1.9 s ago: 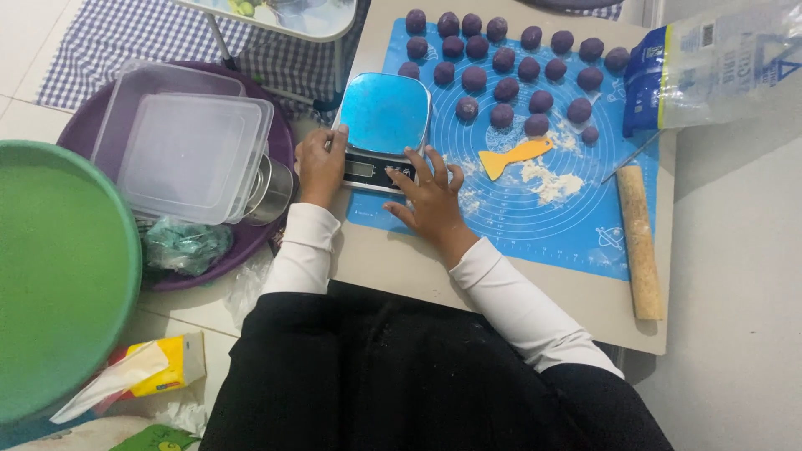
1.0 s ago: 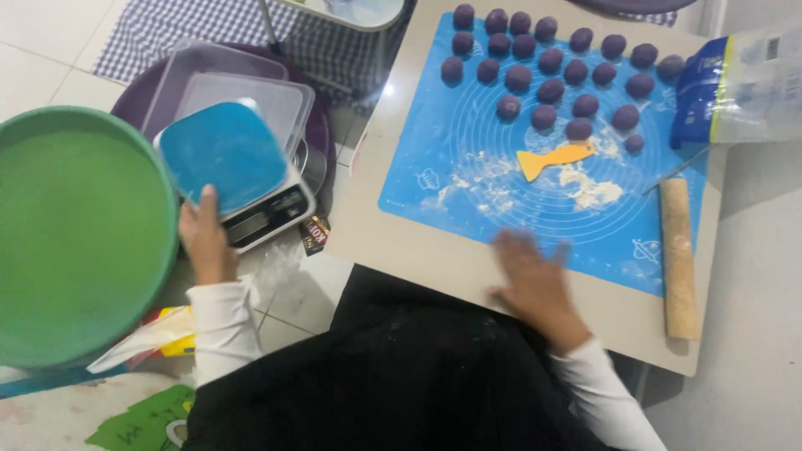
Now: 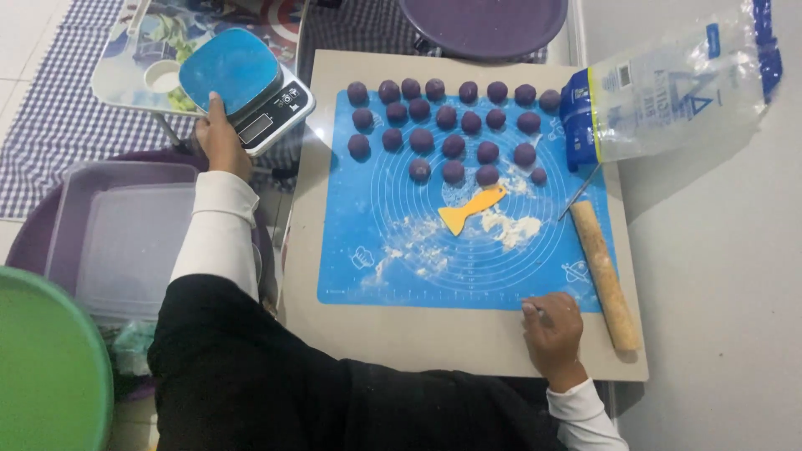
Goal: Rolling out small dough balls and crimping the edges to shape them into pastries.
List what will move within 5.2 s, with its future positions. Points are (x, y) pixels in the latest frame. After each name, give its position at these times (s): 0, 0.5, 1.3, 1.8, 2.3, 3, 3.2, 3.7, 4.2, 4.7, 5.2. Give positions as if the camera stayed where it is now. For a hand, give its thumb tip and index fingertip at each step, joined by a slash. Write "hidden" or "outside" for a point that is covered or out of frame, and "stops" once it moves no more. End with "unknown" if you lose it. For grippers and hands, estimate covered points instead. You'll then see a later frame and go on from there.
digital kitchen scale with blue top: (244, 90) (397, 172) (420, 215) (430, 208) (424, 212) (393, 223) (340, 238) (213, 258) (274, 205) (271, 213) (270, 224)
large purple tray of pink and green pastries: hidden outside outside outside (214, 9) (193, 85) stops
left hand: (212, 96)/(213, 108) (363, 157)/(359, 155) (288, 8)/outside (290, 9)/outside (253, 120)/(217, 111) (360, 272)/(363, 255) (305, 287)/(313, 285) (202, 297)/(204, 293) (262, 223)/(267, 226) (269, 240)/(271, 245) (266, 306)/(275, 294)
right hand: (527, 305)/(525, 305) (426, 213)/(435, 172) (463, 229)/(455, 204) (471, 222)/(463, 195) (454, 234)/(463, 200) (433, 250)/(430, 212) (432, 278)/(406, 234) (450, 259)/(415, 234) (462, 265)/(429, 238) (446, 270)/(429, 246) (578, 351)/(582, 336)

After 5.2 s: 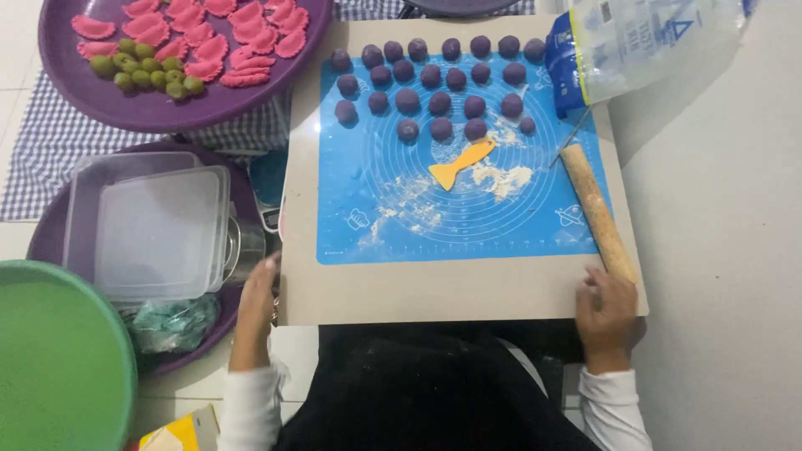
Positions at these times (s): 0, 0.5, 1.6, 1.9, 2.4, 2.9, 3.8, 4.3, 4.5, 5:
left hand: (270, 257)/(279, 250) (295, 271)/(283, 267) (295, 270)/(282, 269) (299, 265)/(281, 274) (363, 227)/(355, 189) (354, 209)/(337, 184) (340, 202)/(329, 187) (328, 205)/(308, 187) (314, 206)/(270, 189) (303, 201)/(290, 217)
right hand: (579, 280)/(582, 266) (594, 305)/(583, 276) (594, 300)/(585, 282) (596, 301)/(592, 285) (587, 300)/(591, 286) (593, 295)/(599, 284) (575, 290)/(588, 254) (572, 293)/(587, 257) (619, 292)/(625, 282) (628, 289)/(644, 284)

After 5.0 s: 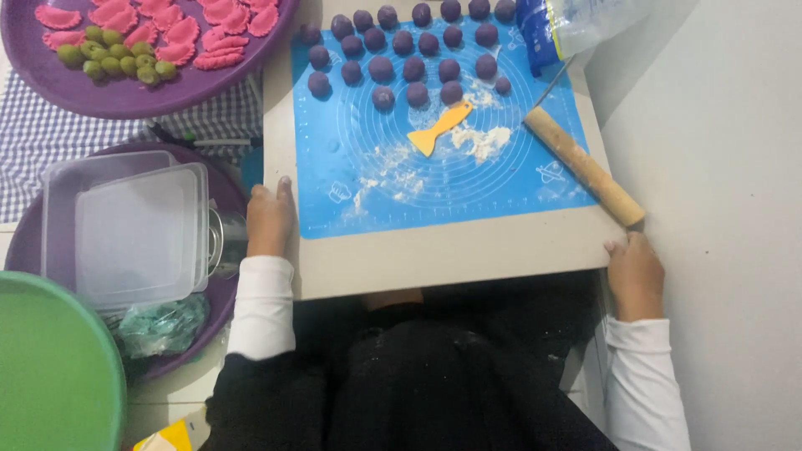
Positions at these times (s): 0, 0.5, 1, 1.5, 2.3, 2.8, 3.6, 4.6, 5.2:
yellow plastic scraper: (439, 128) (439, 128) (439, 128) (438, 128) (440, 105) (425, 93) (453, 110) (483, 101) (493, 102)
left hand: (282, 176)/(271, 194) (286, 173)/(246, 160) (338, 119)/(328, 97) (308, 117)/(295, 95) (303, 113)/(296, 98) (301, 113)/(298, 100) (305, 116)/(300, 103) stops
right hand: (613, 240)/(628, 235) (618, 231)/(628, 227) (382, 137)/(372, 123) (451, 129)/(441, 121) (445, 102)/(451, 92) (406, 81)/(414, 88) (423, 116)/(435, 113) (458, 98)/(455, 98) (466, 104)/(469, 103)

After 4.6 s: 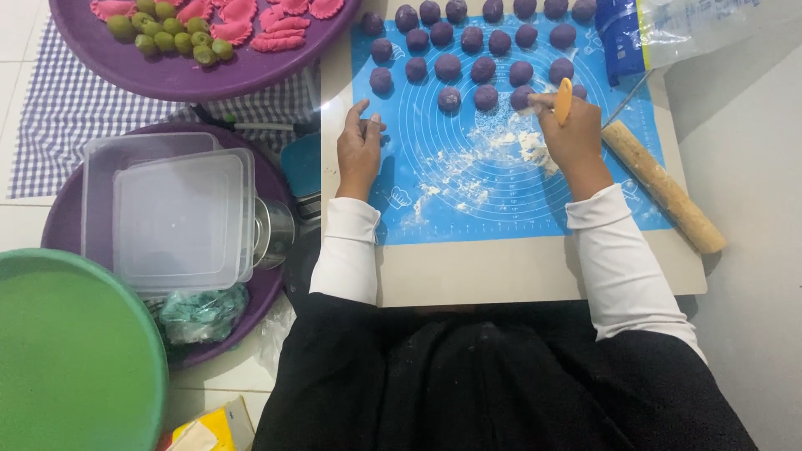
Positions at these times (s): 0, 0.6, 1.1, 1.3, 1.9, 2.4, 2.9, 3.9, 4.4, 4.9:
yellow plastic scraper: (560, 110) (571, 112) (403, 159) (467, 138) (513, 120) (529, 118) (495, 144) (541, 151) (534, 181) (466, 212)
right hand: (535, 106)/(531, 105) (542, 113)/(546, 112) (397, 145)/(392, 142) (456, 135)/(450, 129) (498, 109)/(497, 100) (517, 111)/(517, 102) (486, 135)/(487, 125) (524, 145)/(522, 133) (515, 178)/(513, 167) (462, 197)/(460, 187)

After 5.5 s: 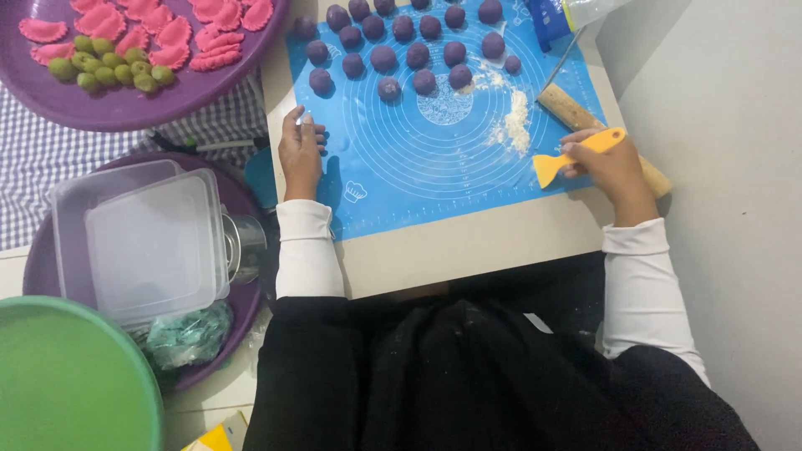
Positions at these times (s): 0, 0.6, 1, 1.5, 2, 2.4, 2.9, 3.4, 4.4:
yellow plastic scraper: (576, 154) (437, 123) (542, 106) (544, 151) (556, 157) (577, 69) (556, 71) stops
left hand: (304, 119)/(303, 109) (310, 117)/(306, 108) (312, 119)/(307, 109) (315, 121)/(308, 108) (314, 124)/(308, 111) (317, 121)/(311, 109) (363, 114)/(368, 84) (546, 139)/(527, 87) (405, 107)/(397, 95)
right hand: (559, 148)/(561, 138) (430, 123)/(425, 112) (527, 110)/(524, 97) (535, 156)/(530, 141) (552, 165)/(550, 145) (577, 79)/(569, 69) (430, 186)/(426, 111) (558, 71)/(589, 40) (599, 146)/(618, 125)

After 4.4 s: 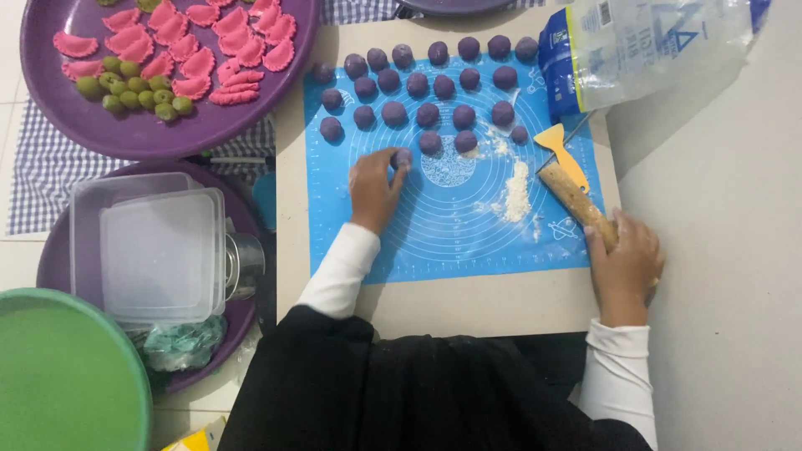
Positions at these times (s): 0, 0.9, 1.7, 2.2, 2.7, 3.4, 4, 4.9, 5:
wooden rolling pin: (595, 222) (439, 222) (422, 231) (422, 226) (416, 199) (421, 239) (416, 205) (424, 246) (426, 254)
purple dough ball: (401, 158) (411, 227) (411, 227) (411, 227) (412, 201) (415, 215) stops
left hand: (406, 167)/(401, 153) (403, 218)/(377, 184) (404, 223)/(378, 192) (399, 218)/(377, 188) (395, 161)/(361, 129) (401, 252)/(377, 216) (401, 187)/(367, 151) (415, 278)/(385, 235) (405, 274)/(389, 242)
right hand: (590, 229)/(613, 210) (453, 238)/(450, 209) (432, 221)/(439, 185) (431, 215)/(440, 182) (424, 166)/(437, 121) (437, 244)/(450, 203) (428, 174)/(434, 136) (449, 247)/(445, 220) (457, 251)/(449, 240)

